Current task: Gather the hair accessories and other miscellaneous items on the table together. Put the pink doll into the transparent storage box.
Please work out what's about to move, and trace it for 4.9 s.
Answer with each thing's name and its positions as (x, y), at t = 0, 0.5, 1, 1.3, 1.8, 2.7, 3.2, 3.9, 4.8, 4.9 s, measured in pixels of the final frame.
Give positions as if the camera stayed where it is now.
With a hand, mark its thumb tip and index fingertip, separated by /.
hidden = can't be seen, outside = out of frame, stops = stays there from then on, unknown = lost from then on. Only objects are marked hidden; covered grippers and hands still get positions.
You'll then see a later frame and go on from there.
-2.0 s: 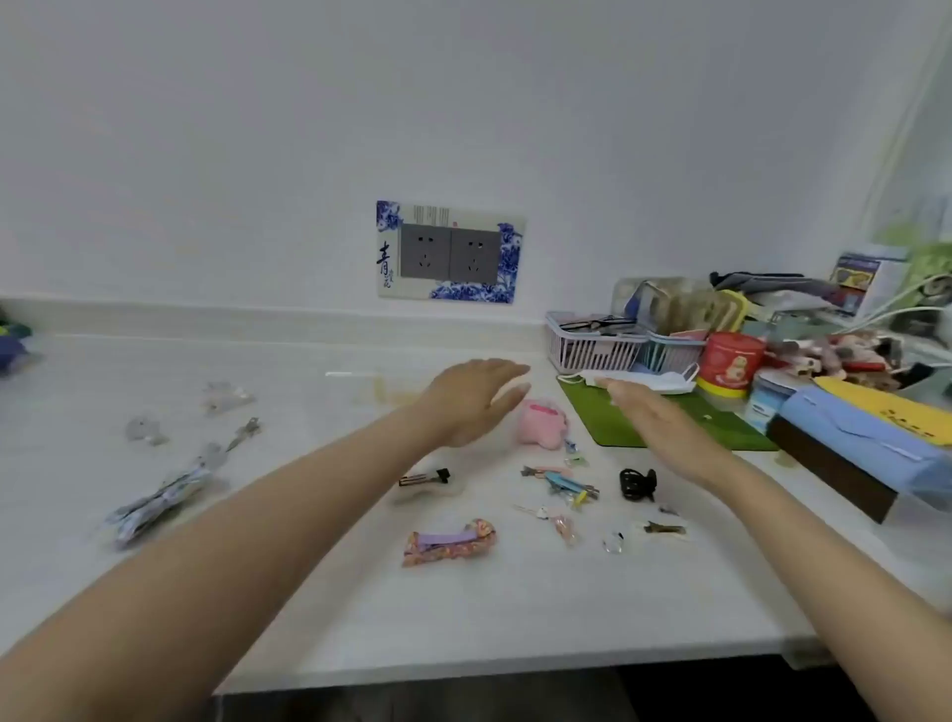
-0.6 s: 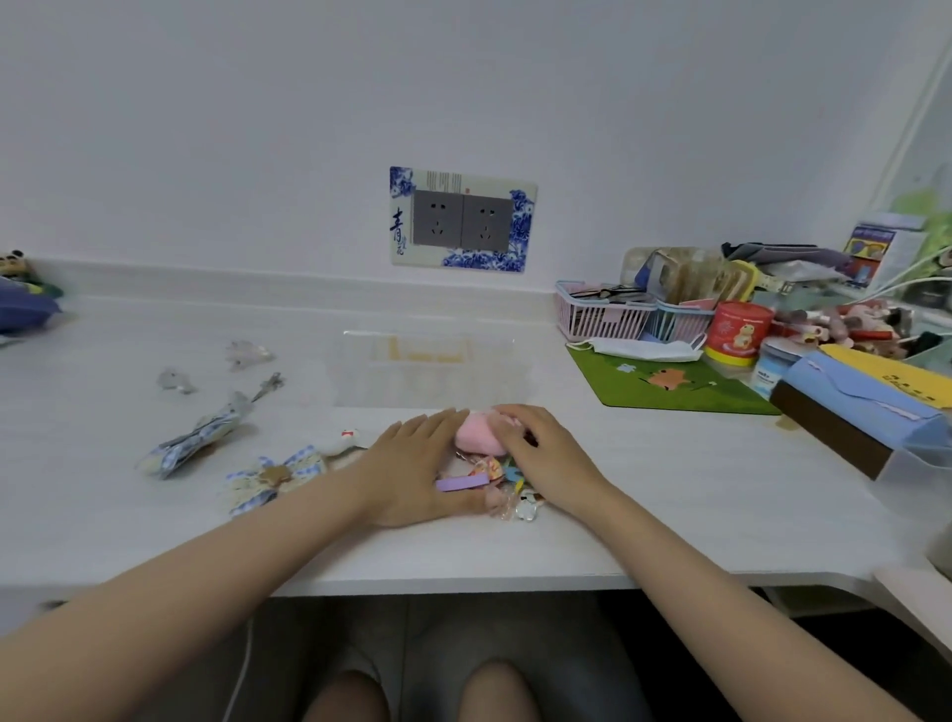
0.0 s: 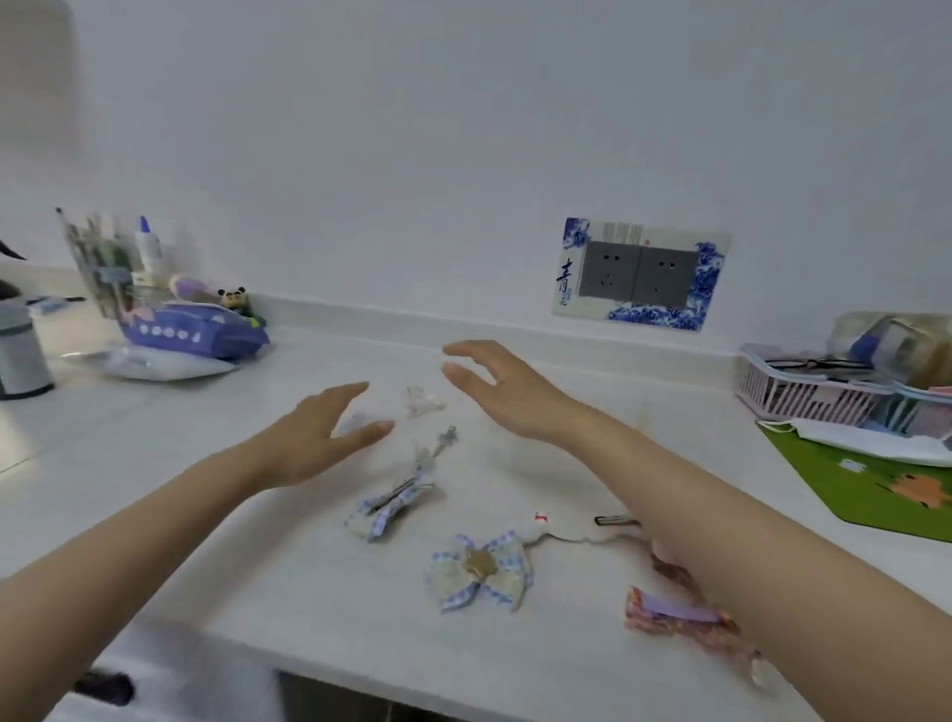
pink plush doll: hidden hidden (681, 534) (681, 534) (671, 532) (704, 536) (712, 514) (748, 410) (741, 424) (739, 425)
black hair tie: (803, 557) (803, 557) (803, 557) (803, 557) (712, 568) (741, 569) stops
thin black-tipped hair clip: (616, 521) (616, 521) (616, 521) (616, 521) (617, 493) (646, 492) stops
white rabbit hair accessory: (553, 527) (553, 527) (553, 527) (553, 527) (620, 526) hidden hidden (647, 517) stops
colorful floral bow clip: (681, 618) (681, 618) (681, 618) (681, 618) (662, 600) (714, 607) stops
blue and white plaid bow: (479, 569) (479, 569) (498, 575) (525, 576) (604, 570) (626, 595) stops
blue and white plaid bow: (390, 508) (390, 508) (436, 520) (483, 529) (572, 543) (557, 584) stops
long light blue hair clip: hidden hidden hidden (757, 619) (735, 609) hidden hidden (710, 588) stops
left hand: (393, 422)/(371, 383) (371, 416)/(373, 407) (478, 562)/(485, 497) (513, 618)/(511, 456) (641, 626)/(613, 486) (696, 561)/(668, 473) (688, 520)/(698, 472) (671, 449)/(664, 420) (671, 457)/(672, 434) (670, 457)/(671, 432)
right hand: (446, 363)/(442, 348) (387, 395)/(391, 391) (455, 485)/(444, 467) (703, 516)/(666, 446) (674, 596)/(667, 498) (761, 562)/(727, 510) (714, 510)/(717, 504) (723, 395)/(740, 378) (709, 404)/(719, 397) (709, 404)/(712, 400)

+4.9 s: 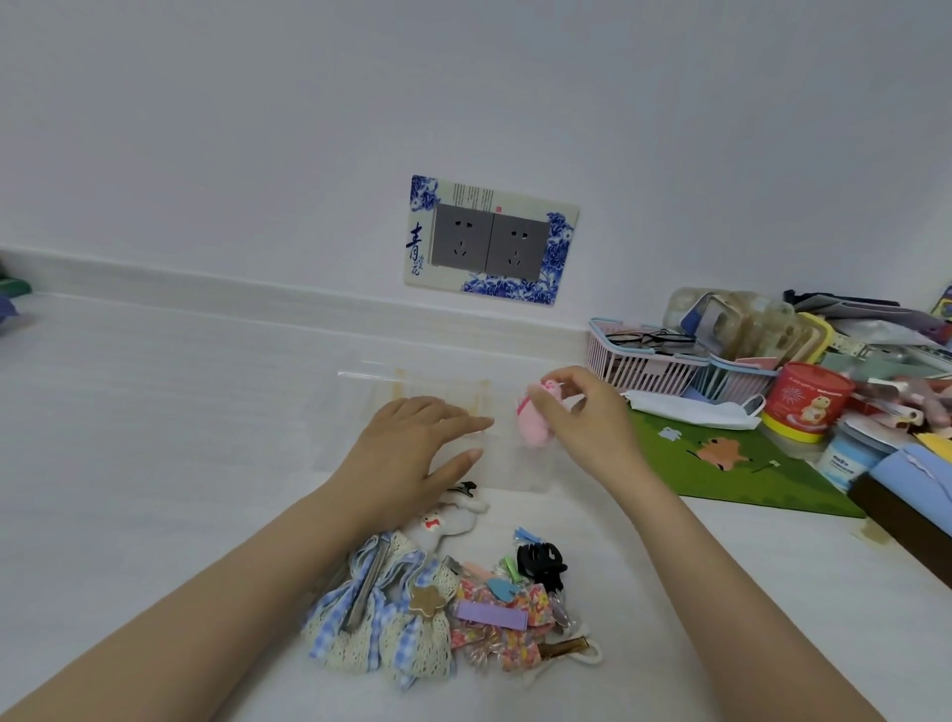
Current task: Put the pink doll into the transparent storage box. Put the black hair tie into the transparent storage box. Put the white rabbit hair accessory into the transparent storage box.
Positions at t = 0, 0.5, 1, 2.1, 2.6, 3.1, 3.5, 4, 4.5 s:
pink plush doll: (535, 414) (531, 435) (526, 449) stops
black hair tie: (541, 564) (541, 564) (541, 564) (545, 569) (530, 421) (497, 432) (489, 459) stops
colorful floral bow clip: (497, 619) (497, 619) (497, 619) (488, 544) (486, 554) stops
left hand: (478, 448)/(493, 418) (479, 450)/(492, 416) (475, 452)/(491, 418) (509, 556)/(467, 557) (445, 453)/(450, 417) (427, 451)/(445, 416) (423, 444)/(444, 431) (443, 510)/(429, 492) (432, 493)/(426, 487)
right hand: (532, 386)/(538, 381) (511, 441)/(517, 400) (514, 443)/(519, 395) (541, 560)/(549, 548) (525, 422)/(541, 402) (500, 407)/(490, 420) (507, 418)/(481, 441) (488, 448)/(473, 471) (473, 497)/(469, 484)

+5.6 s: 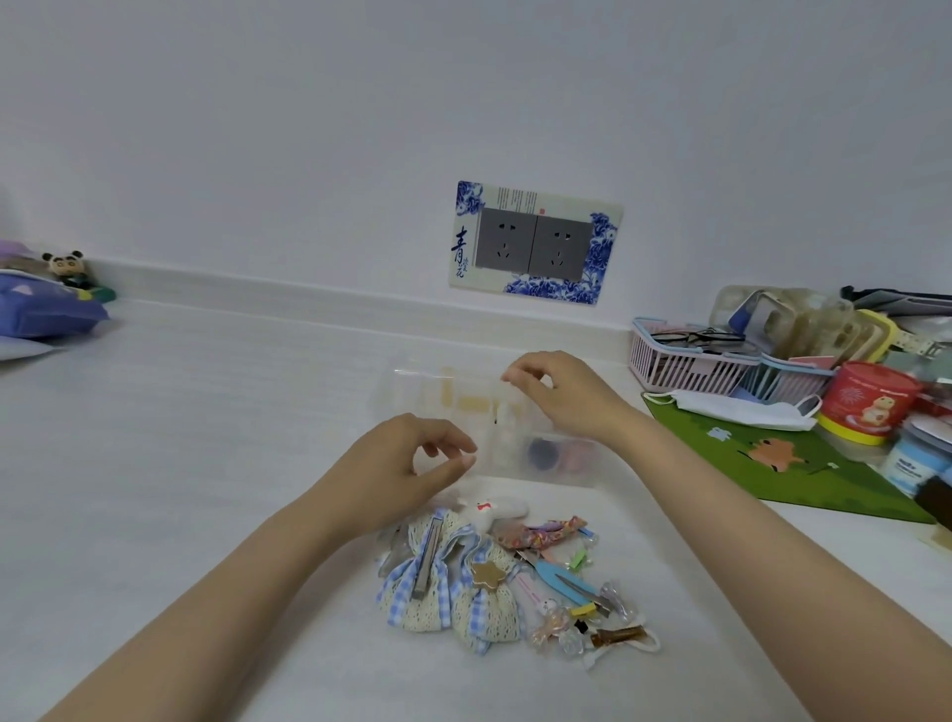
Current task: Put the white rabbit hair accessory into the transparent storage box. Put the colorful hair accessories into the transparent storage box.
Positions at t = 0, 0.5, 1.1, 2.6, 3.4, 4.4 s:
white rabbit hair accessory: (491, 512) (490, 510) (532, 391) hidden hidden hidden
colorful floral bow clip: (538, 533) (538, 533) (538, 533) (534, 388) (509, 415) (518, 409)
left hand: (476, 455)/(478, 450) (490, 528)/(478, 500) (483, 420)/(478, 383) (485, 404)/(490, 383) (450, 423)/(457, 401) (459, 528)/(459, 519)
right hand: (508, 368)/(501, 389) (513, 384)/(503, 416) (550, 374)/(555, 356) (555, 372)/(555, 365) (513, 398)/(500, 414) (469, 548)/(482, 547)

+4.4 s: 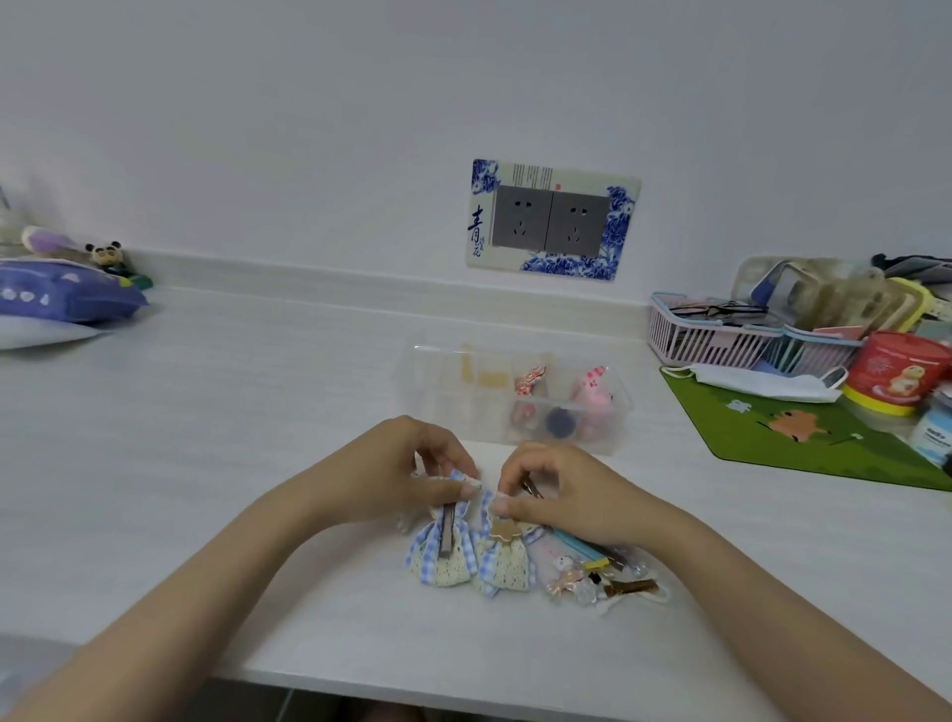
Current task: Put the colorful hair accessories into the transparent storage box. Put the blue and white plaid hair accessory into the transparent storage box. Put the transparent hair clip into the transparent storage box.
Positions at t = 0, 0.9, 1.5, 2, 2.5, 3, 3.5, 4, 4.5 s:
blue and white plaid bow: (506, 539) (503, 364) (490, 383) hidden hidden hidden hidden (499, 385) (499, 385)
blue and white plaid bow: (446, 531) (463, 457) (465, 457) (476, 389) (514, 354) (503, 383) (499, 380) stops
transparent pinkish hair clip: (455, 464) (455, 464) (455, 464) (455, 464) (455, 464) (455, 464) (455, 464) (460, 465) (468, 432)
left hand: (478, 489)/(478, 481) (472, 410)/(474, 407) (471, 406)/(472, 392) (457, 351)/(457, 338) (463, 383)/(474, 380) (463, 387)/(475, 389) (463, 390)/(472, 380) (451, 464)/(449, 449) (466, 415)/(465, 418)
right hand: (487, 507)/(500, 507) (492, 333)/(499, 330) (491, 365)/(499, 400) (484, 412)/(467, 372) (514, 329)/(524, 324) (503, 340)/(502, 378) (515, 371)/(491, 384) (483, 435)/(476, 437) (490, 425)/(482, 408)

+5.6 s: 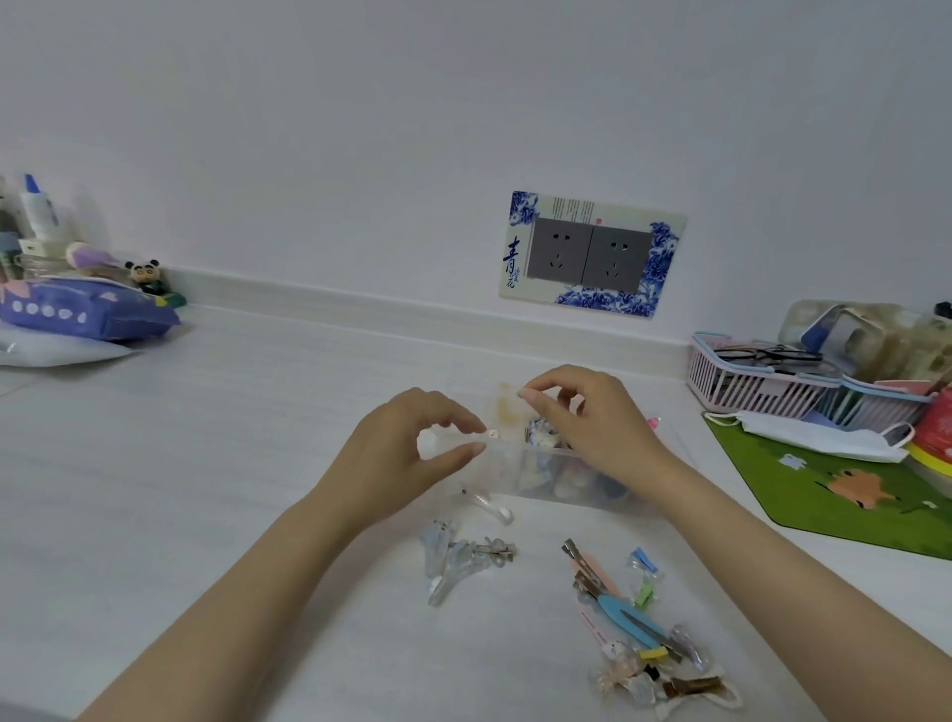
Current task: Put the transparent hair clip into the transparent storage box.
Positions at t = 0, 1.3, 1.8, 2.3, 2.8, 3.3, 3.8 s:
transparent pinkish hair clip: (485, 505) (484, 499) (518, 462) (508, 413) hidden hidden hidden
transparent bluish hair clip: (436, 545) (436, 545) (436, 545) (436, 545) (436, 545) (417, 537) (465, 449)
left hand: (480, 447)/(485, 429) (477, 493)/(484, 484) (510, 447)/(527, 457) (471, 424)/(465, 383) (453, 500)/(454, 479) (419, 541)/(433, 513) (461, 432)/(460, 441)
right hand: (525, 390)/(518, 397) (538, 474)/(531, 442) (535, 459)/(528, 432) (508, 392)/(515, 391) (496, 481)/(490, 474) (489, 508)/(483, 506) (486, 450)/(481, 434)

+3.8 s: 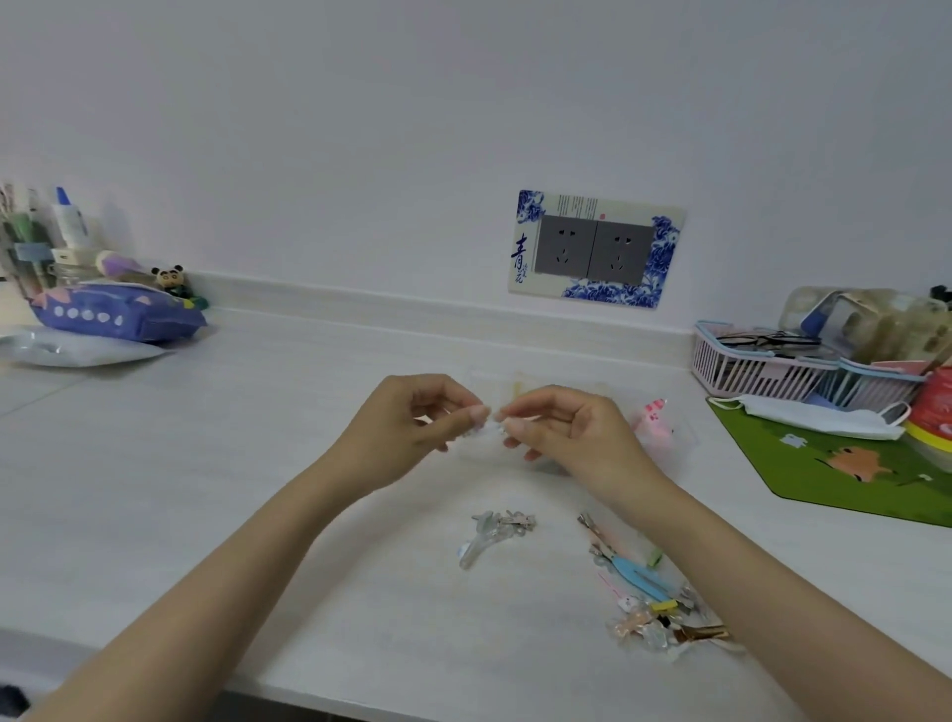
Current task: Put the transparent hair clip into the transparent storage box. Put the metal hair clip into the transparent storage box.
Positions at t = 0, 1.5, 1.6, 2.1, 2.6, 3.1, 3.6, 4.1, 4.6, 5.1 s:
transparent bluish hair clip: (479, 540) (474, 546) (476, 544) (496, 451) (535, 378) (519, 409) (519, 409) (519, 409) hidden hidden
silver metal hair clip: (515, 523) (515, 523) (515, 523) (515, 523) (515, 523) (515, 523) (522, 517) (529, 485) (531, 383) (519, 400)
left hand: (484, 411)/(483, 420) (510, 527)/(495, 496) (504, 537)/(492, 509) (498, 441)/(493, 436) (473, 375)/(461, 352) (518, 484)/(514, 474) (514, 523)/(505, 517) (513, 492)/(525, 497) (486, 398)/(491, 380) (523, 447)/(532, 449)
right hand: (507, 426)/(502, 412) (534, 439)/(528, 429) (532, 455)/(527, 444) (518, 453)/(507, 425) (542, 380)/(547, 360) (556, 398)/(542, 409) (539, 497)/(530, 482) (533, 479)/(529, 474) (526, 358)/(527, 360) (578, 396)/(571, 392)

